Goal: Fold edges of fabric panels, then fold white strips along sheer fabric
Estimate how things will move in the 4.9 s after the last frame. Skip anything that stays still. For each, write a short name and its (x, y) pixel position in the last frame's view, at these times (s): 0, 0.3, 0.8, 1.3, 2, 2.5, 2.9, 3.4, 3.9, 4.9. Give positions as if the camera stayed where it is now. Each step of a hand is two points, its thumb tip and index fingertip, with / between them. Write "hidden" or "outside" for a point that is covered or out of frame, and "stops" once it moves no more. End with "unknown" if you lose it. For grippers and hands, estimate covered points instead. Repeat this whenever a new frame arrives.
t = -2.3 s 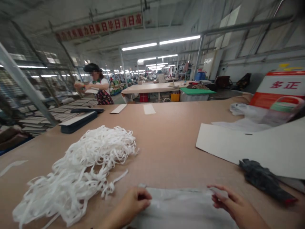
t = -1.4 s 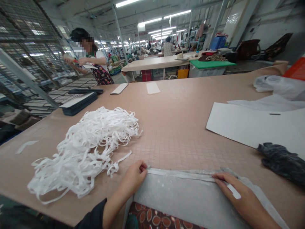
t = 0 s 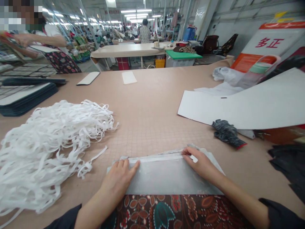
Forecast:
white fabric strip: (160, 159) (162, 158) (162, 158) (163, 156) (164, 154) (165, 158) (171, 157) (169, 156) (167, 156) (165, 157)
floral fabric panel with grey backing: (162, 178) (162, 178) (162, 178) (162, 178) (162, 178) (162, 178) (168, 175) (179, 176) (179, 178) (181, 181)
left hand: (125, 171)/(139, 163) (133, 170)/(141, 163) (160, 167)/(165, 159) (163, 165)/(168, 158) (164, 165)/(168, 160) (125, 174)/(133, 163) (136, 160)/(136, 164) (211, 154)/(205, 150) (207, 153)/(206, 153) (207, 156)/(208, 152)
right hand: (186, 156)/(184, 157) (187, 156)/(184, 157) (186, 156)/(183, 157) (211, 153)/(206, 151) (208, 153)/(200, 152) (219, 166)/(205, 157) (218, 156)/(210, 155) (222, 156)/(220, 155) (212, 150)/(209, 143) (208, 148)/(206, 147)

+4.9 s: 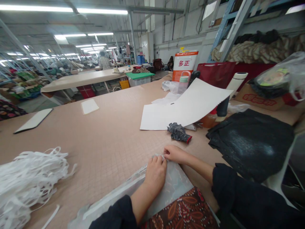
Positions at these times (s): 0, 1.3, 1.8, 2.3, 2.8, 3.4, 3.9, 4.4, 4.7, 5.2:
white fabric strip: (130, 186) (124, 189) (127, 186) (122, 192) hidden hidden hidden hidden hidden hidden
floral fabric panel with grey backing: (155, 204) (151, 208) (134, 212) (126, 220) outside outside outside outside outside outside
left hand: (164, 166)/(166, 161) (159, 168)/(161, 169) (133, 184)/(136, 185) (133, 190)/(137, 189) (111, 200)/(116, 204) (96, 219)/(99, 218) outside/(94, 219) outside outside outside
right hand: (167, 156)/(165, 155) (168, 169)/(162, 166) (166, 169)/(162, 170) (153, 183)/(149, 181) (154, 171)/(153, 176) (158, 175)/(157, 180) (118, 214)/(115, 211) (95, 216)/(95, 221) outside outside

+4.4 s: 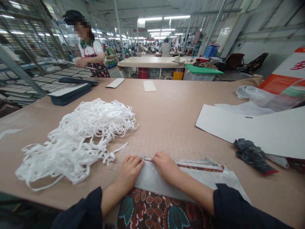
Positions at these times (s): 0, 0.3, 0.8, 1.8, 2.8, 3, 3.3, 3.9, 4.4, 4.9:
floral fabric panel with grey backing: (174, 188) (177, 188) (183, 179) (176, 184) (177, 184) (175, 185) (175, 185) (173, 186) (171, 182) (171, 179)
left hand: (142, 167)/(145, 164) (141, 168)/(144, 165) (142, 168)/(143, 168) (139, 165)/(143, 155) (140, 165)/(142, 166) (140, 167)/(143, 166) (140, 167)/(144, 161) (139, 167)/(143, 161) (141, 162)/(146, 160) (162, 165)/(164, 159)
right hand: (155, 163)/(153, 165) (150, 168)/(148, 167) (145, 171)/(145, 169) (165, 164)/(162, 164) (145, 158)/(142, 160) (143, 157)/(141, 159) (144, 157)/(142, 158) (143, 154)/(141, 154) (186, 173)/(181, 170) (212, 173)/(208, 174)

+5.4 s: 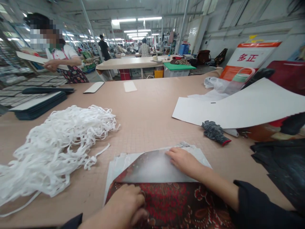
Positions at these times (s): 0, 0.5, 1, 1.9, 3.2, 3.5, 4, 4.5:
floral fabric panel with grey backing: (155, 173) (161, 200) stops
white fabric strip: hidden hidden (95, 154) (120, 136) (140, 141) (140, 136) (140, 145) (135, 145)
floral fabric panel with grey backing: (122, 165) (160, 168) stops
left hand: (141, 214)/(139, 211) (152, 165)/(153, 152) (120, 160)/(124, 154) (87, 165)/(90, 158) (132, 134)/(131, 136) (127, 132)/(127, 137) (128, 143)/(128, 138) (131, 143)/(127, 135)
right hand: (173, 159)/(169, 158) (171, 158)/(168, 160) (192, 147)/(184, 145) (147, 120)/(149, 120) (154, 149)/(149, 150) (152, 139)/(148, 140) (152, 145)/(149, 148) (144, 152)/(145, 154)

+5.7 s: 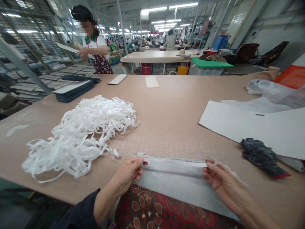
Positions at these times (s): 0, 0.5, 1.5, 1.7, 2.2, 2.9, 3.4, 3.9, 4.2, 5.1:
white fabric strip: (176, 163) (174, 163) (175, 160) (175, 160) (183, 160) (179, 159) (180, 159) (179, 159) (178, 160) (183, 159)
floral fabric panel with grey backing: (179, 183) (179, 183) (179, 183) (179, 183) (179, 183) (179, 183) (179, 183) (179, 183) (179, 183) (187, 186)
left hand: (145, 159)/(147, 164) (141, 157)/(143, 161) (142, 160)/(145, 160) (143, 163)/(153, 158) (169, 164)/(177, 159) (189, 167)/(193, 164) (195, 169)/(202, 163) (197, 169)/(202, 164) (166, 169)/(174, 165) (228, 167)/(225, 162)
right hand: (209, 165)/(211, 164) (207, 168)/(205, 168) (204, 164)/(202, 165) (205, 163)/(203, 165) (206, 164)/(204, 166) (224, 166)/(220, 164) (237, 169)/(231, 164) (227, 167)/(219, 164) (232, 180)/(220, 171) (249, 178)/(246, 177)

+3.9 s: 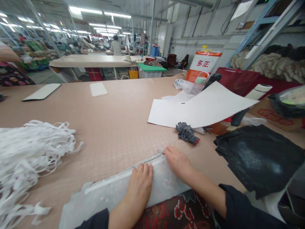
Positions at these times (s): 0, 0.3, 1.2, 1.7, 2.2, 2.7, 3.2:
white fabric strip: (130, 173) (129, 175) (132, 173) (138, 169) (139, 170) (138, 170) (136, 170)
floral fabric panel with grey backing: (153, 185) (153, 185) (151, 189) (151, 190) (154, 193) stops
left hand: (146, 175)/(151, 166) (117, 195)/(127, 182) (166, 159)/(165, 155) (171, 157)/(169, 156) (170, 160)/(172, 155) stops
right hand: (167, 159)/(162, 159) (172, 167)/(165, 164) (181, 159)/(179, 159) (175, 152)/(172, 146) (175, 152)/(172, 148) (173, 151)/(173, 151) (173, 148)/(172, 149)

